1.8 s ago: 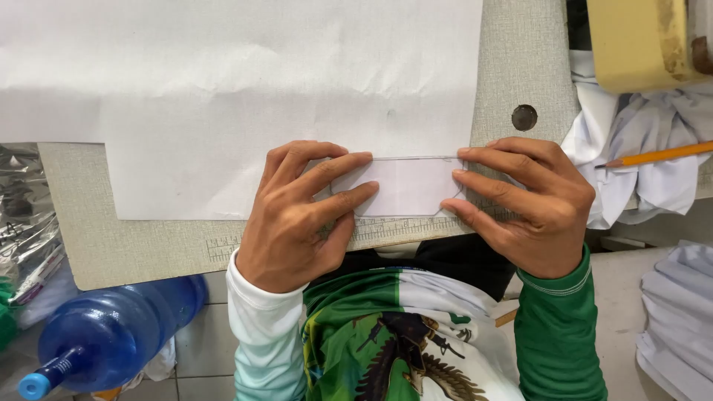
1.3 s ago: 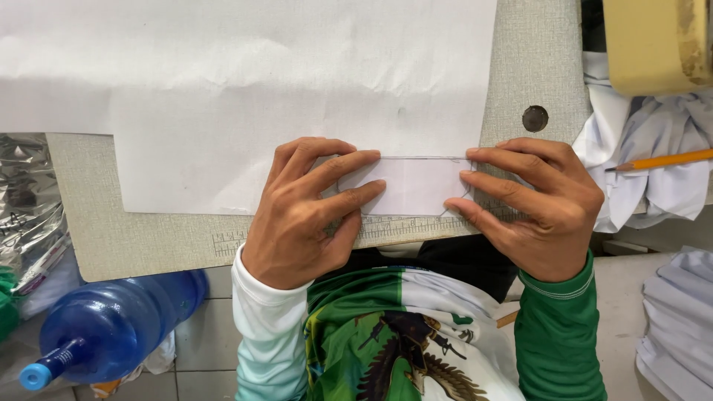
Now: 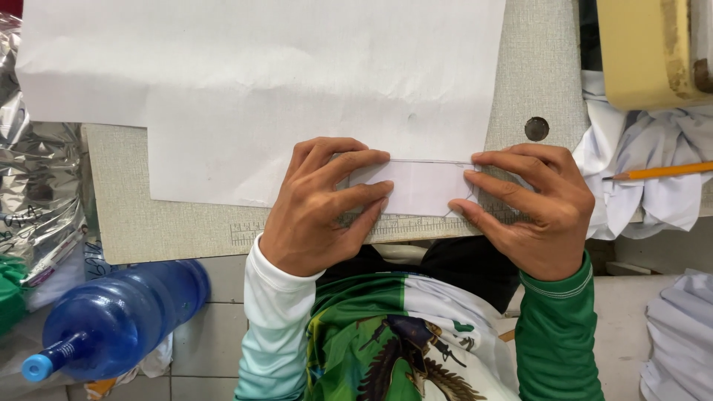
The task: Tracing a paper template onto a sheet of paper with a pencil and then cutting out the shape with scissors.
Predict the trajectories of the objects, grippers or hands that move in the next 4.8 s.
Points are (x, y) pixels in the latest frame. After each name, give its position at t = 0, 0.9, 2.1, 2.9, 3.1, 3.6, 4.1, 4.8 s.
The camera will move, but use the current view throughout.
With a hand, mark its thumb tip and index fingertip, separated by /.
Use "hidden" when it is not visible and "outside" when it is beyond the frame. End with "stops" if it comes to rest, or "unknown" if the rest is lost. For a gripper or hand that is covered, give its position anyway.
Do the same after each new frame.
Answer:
yellow pencil: (671, 170) (671, 170) outside (641, 310) (549, 283) (606, 299) (544, 266) (519, 267)
left hand: (388, 196)/(388, 194) (466, 268)/(440, 194) (446, 235)/(455, 198) (402, 217)/(452, 204) (402, 216)/(450, 204) (438, 217)/(456, 201) (428, 214)/(457, 199) (408, 212)/(458, 196)
right hand: (450, 194)/(471, 174) (454, 191)/(469, 175) outside (611, 324)/(574, 316) (549, 299)/(600, 224) (571, 293)/(571, 249) (513, 218)/(516, 208) (499, 212)/(498, 205)

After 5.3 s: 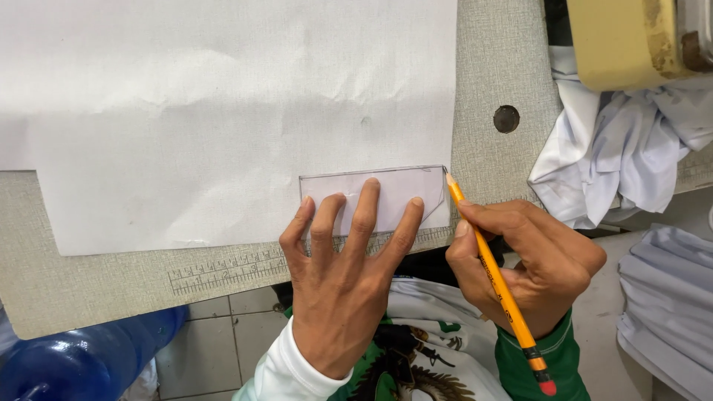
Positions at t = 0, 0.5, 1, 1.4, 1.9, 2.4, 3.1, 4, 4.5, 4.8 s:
yellow pencil: (499, 283) (541, 268) (502, 275) (530, 319) (492, 257) (496, 259) (513, 267) (543, 277) (567, 261) (554, 210)
left hand: (360, 224)/(415, 203) (355, 224)/(414, 203) (365, 220)/(414, 202) (344, 230)/(413, 203) (412, 258)/(416, 201) (385, 209)/(418, 195) (369, 212)/(430, 185) (374, 212)/(431, 185) (365, 210)/(428, 184) (363, 204)/(424, 185)
right hand: (472, 213)/(465, 210) (494, 207)/(489, 198) (469, 213)/(468, 208) (488, 263)/(471, 258) (460, 221)/(452, 197) (465, 213)/(454, 199) (479, 216)/(481, 204) (501, 234)/(489, 204) (485, 249)/(485, 234) (457, 211)/(486, 217)

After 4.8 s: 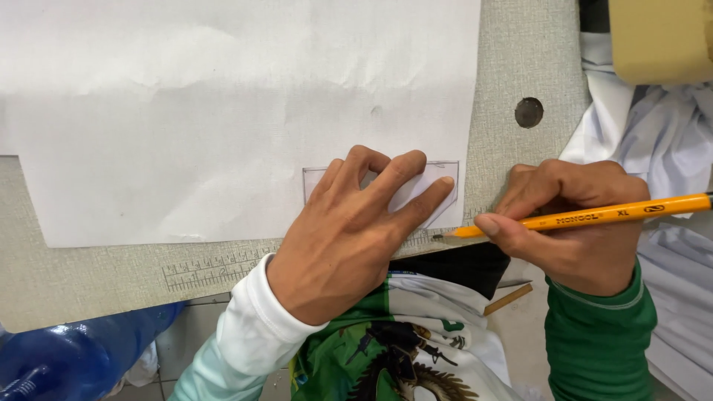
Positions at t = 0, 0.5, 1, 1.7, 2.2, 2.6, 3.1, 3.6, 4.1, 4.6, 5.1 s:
yellow pencil: (585, 217) (570, 206) (601, 182) (623, 213) (529, 255) (528, 242) (523, 245) (516, 251) (501, 267) (512, 257) (515, 254)
left hand: (374, 202)/(441, 185) (360, 207)/(441, 181) (359, 208)/(442, 182) (347, 209)/(438, 183) (372, 209)/(446, 180) (392, 208)/(442, 184) (408, 239)/(416, 211) (443, 284)/(409, 209) (462, 291)/(401, 209) (452, 285)/(388, 220) (460, 292)/(410, 211)
right hand: (476, 214)/(506, 221) (462, 199)/(493, 214) (521, 146)/(540, 171) (577, 173)/(603, 194) (522, 191)/(466, 182) (495, 186)/(454, 183) (488, 187)/(458, 191) (479, 197)/(459, 192) (495, 196)/(454, 189) (484, 200)/(453, 190) (461, 223)/(457, 189)

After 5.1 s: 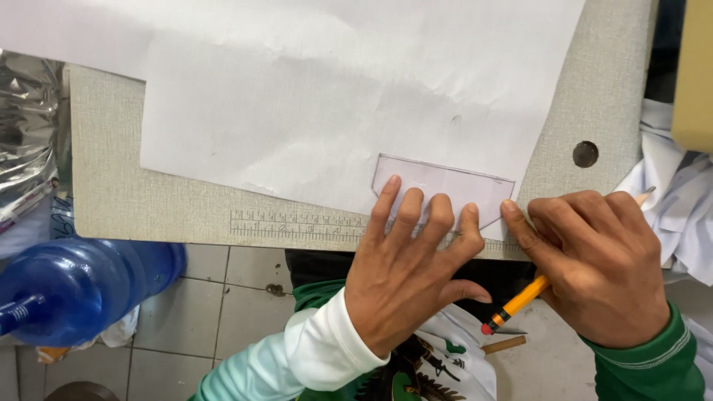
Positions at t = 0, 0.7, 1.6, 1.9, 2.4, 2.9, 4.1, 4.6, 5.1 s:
yellow pencil: (554, 274) (561, 273) (531, 141) (509, 142) (509, 152) (562, 172) (659, 216) (664, 224) (676, 180)
left hand: (488, 304)/(468, 213) (490, 310)/(487, 202) (475, 308)/(479, 206) (472, 303)/(477, 205) (469, 304)/(479, 203) (467, 301)/(485, 202) (456, 310)/(491, 206) (456, 305)/(488, 207) (455, 303)/(488, 204)
right hand: (506, 237)/(509, 206) (535, 221)/(512, 207) (455, 144)/(456, 136) (446, 153)/(444, 137) (448, 169)/(437, 150) (478, 180)/(466, 166) (636, 223)/(570, 198) (598, 228)/(566, 207) (622, 162)/(620, 132)

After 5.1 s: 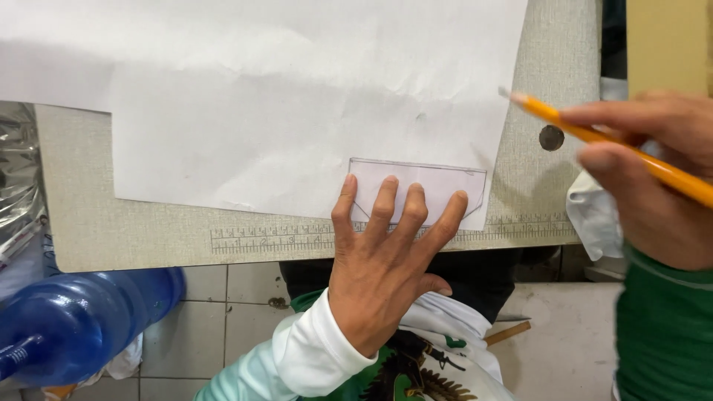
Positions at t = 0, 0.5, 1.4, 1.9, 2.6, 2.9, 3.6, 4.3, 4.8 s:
yellow pencil: (624, 153) (405, 140) (388, 143) (388, 143) (388, 143) (388, 143) (341, 156) (224, 266) (254, 266)
left hand: (443, 296)/(459, 195) (444, 297)/(458, 204) (436, 297)/(457, 204) (420, 287)/(394, 245) (349, 189)/(355, 202) (354, 186)/(358, 192) (321, 97)/(306, 152) (291, 208)/(274, 197) (304, 201)/(301, 205)
right hand: (579, 140)/(576, 111) (410, 133)/(386, 88) (439, 191)/(433, 190) (436, 184)/(411, 182) (412, 191)/(390, 181) (429, 175)/(379, 188) (436, 186)/(381, 184) (419, 198)/(377, 180) (420, 193)/(381, 182)

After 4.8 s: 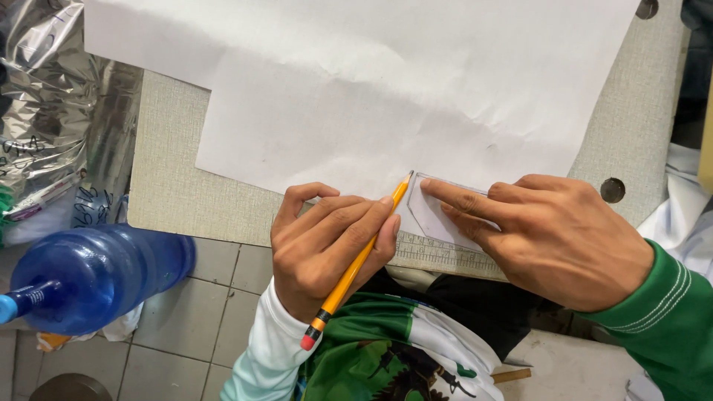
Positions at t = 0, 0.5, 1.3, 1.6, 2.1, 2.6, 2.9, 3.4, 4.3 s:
yellow pencil: (359, 261) (371, 264) (389, 290) (384, 300) (371, 302) (370, 300) (380, 312) (426, 333) (451, 328)
left hand: (396, 208)/(389, 210) (399, 206)/(399, 213) (412, 227)/(407, 233) (406, 237)/(402, 248) (398, 235)/(390, 251) (397, 233)/(395, 242) (397, 239)/(391, 255) (425, 258)/(422, 278) (443, 263)/(436, 273)
right hand: (490, 221)/(451, 203) (489, 220)/(446, 196) (499, 220)/(453, 203) (495, 221)/(450, 199) (494, 219)/(450, 200) (488, 228)/(447, 200) (490, 226)/(451, 202) (488, 224)/(449, 202) (487, 229)/(440, 212)

